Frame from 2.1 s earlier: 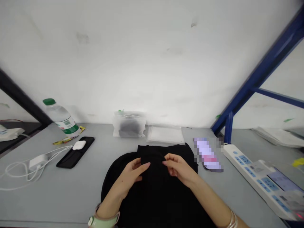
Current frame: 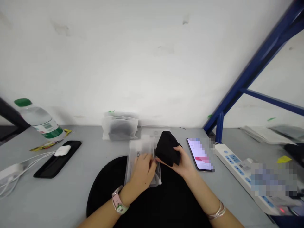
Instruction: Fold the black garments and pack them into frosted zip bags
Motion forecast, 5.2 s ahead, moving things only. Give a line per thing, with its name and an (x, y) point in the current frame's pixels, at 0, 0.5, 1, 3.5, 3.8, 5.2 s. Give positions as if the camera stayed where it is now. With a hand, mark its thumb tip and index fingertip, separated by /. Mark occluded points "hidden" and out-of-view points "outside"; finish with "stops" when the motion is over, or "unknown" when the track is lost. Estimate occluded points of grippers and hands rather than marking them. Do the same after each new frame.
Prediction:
small folded black garment: (167, 148) (161, 154) (157, 161) hidden hidden hidden
frosted ROCKBROS zip bag: (142, 161) (139, 156) (149, 155) (115, 142) stops
black balaclava with logo: (152, 201) (152, 201) (152, 201) hidden (148, 186) (148, 185)
left hand: (152, 160)/(153, 166) (149, 158)/(151, 161) (158, 166)/(158, 162) unknown
right hand: (172, 148)/(169, 146) (163, 156)/(164, 153) (159, 156)/(158, 152) unknown

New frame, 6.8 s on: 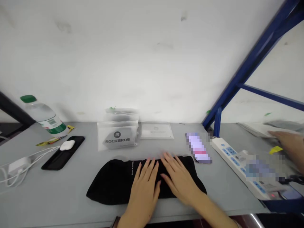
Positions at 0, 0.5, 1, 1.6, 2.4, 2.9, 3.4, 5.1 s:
black balaclava with logo: (147, 180) (144, 181) (139, 181) (131, 181) (147, 181) (141, 180) (143, 179) (159, 161)
left hand: (154, 179)/(159, 164) (156, 184)/(166, 171) (158, 184)/(167, 172) (154, 185)/(161, 169) (176, 194)/(176, 173) (140, 196)/(145, 187) (125, 182)/(129, 169) (172, 179)/(171, 166)
right hand: (166, 173)/(161, 158) (190, 174)/(194, 169) (173, 173)/(175, 167) (166, 187)/(160, 184) (176, 189)/(178, 174) (168, 201)/(154, 176) (158, 191)/(150, 176) (212, 184)/(197, 177)

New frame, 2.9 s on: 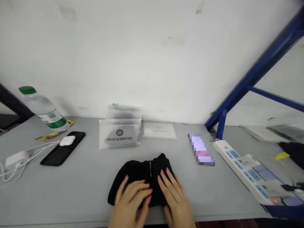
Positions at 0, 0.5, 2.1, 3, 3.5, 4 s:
black balaclava with logo: (144, 180) (147, 180) (163, 161) (182, 135) (201, 131) (192, 138)
frosted ROCKBROS zip bag: (160, 130) (160, 130) (160, 130) (158, 129) (166, 157) (160, 158)
left hand: (144, 197)/(149, 187) (129, 182)/(132, 168) (175, 180)/(175, 167) (158, 136)/(160, 130) (149, 154)/(159, 153) (175, 165)/(170, 166)
right hand: (171, 202)/(158, 177) (161, 192)/(154, 176) (233, 193)/(213, 183) (191, 131)/(185, 133) (212, 128)/(202, 127) (196, 133)/(193, 134)

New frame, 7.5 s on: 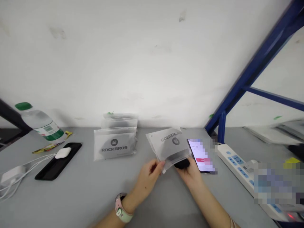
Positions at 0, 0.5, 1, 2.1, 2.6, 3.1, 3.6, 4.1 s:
black balaclava with logo: (177, 154) (175, 159) (162, 164) hidden hidden hidden hidden hidden
frosted ROCKBROS zip bag: (169, 147) (171, 157) (164, 162) (107, 157) (102, 163) (94, 168) stops
frosted zip bag with white label: hidden hidden hidden (116, 119) (118, 119) (120, 119) (147, 141) (156, 158)
black balaclava with lettered hem: hidden hidden hidden hidden hidden (123, 118) (145, 139) (152, 155)
left hand: (165, 162)/(161, 174) (146, 149)/(146, 143) (164, 164)/(162, 157) (70, 150)/(68, 150) (89, 152)/(92, 153) (148, 156)/(149, 160) (142, 144)/(147, 144) (148, 153)/(149, 152)
right hand: (180, 150)/(176, 151) (179, 152)/(175, 149) (167, 158)/(166, 150) (115, 145)/(117, 147) unknown

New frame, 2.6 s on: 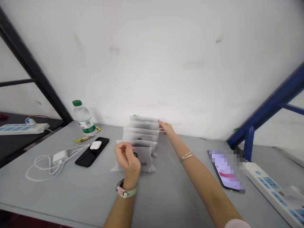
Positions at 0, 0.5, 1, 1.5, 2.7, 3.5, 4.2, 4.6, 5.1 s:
frosted zip bag with white label: (147, 120) (148, 120) (175, 144) (183, 161) (187, 160) (181, 152) (180, 142) stops
black balaclava with lettered hem: hidden (150, 120) (173, 142) (181, 157) (207, 154) (223, 148) (195, 176) (178, 176) (177, 178)
left hand: (128, 145)/(130, 146) (174, 159)/(174, 162) (170, 146)/(171, 147) (174, 155)/(173, 155) (177, 154)/(172, 162) (184, 165)/(183, 153) (172, 146)/(172, 148) (170, 164)/(172, 156) (165, 183)/(164, 171)

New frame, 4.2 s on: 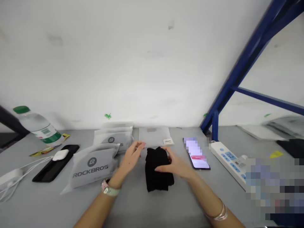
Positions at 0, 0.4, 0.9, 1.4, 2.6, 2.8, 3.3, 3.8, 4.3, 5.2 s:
black balaclava with lettered hem: (159, 168) (144, 172) (144, 174) (145, 179) (148, 181) (153, 186) (154, 190) (145, 193) stops
plain frosted zip bag: (116, 125) (116, 125) (116, 125) (116, 125) (116, 125) (116, 125) (116, 125) (116, 126) (132, 118) (148, 161)
flat folded black garment: hidden hidden hidden hidden hidden hidden hidden hidden (130, 118) (143, 161)
left hand: (144, 142)/(146, 145) (140, 162)/(143, 153) (137, 181)/(138, 169) (127, 184)/(128, 172) (130, 218)/(141, 214) (143, 206)/(146, 195) (149, 185)/(145, 161) (140, 151)/(141, 148) (143, 152)/(142, 147) (142, 158)/(144, 153)
right hand: (158, 170)/(159, 151) (152, 177)/(153, 154) (161, 165)/(157, 149) (177, 168)/(168, 155) (165, 161)/(162, 158) (167, 191)/(158, 159) (151, 154)/(151, 146) (125, 122)/(125, 123) (143, 114)/(148, 117) (163, 151)/(161, 150)

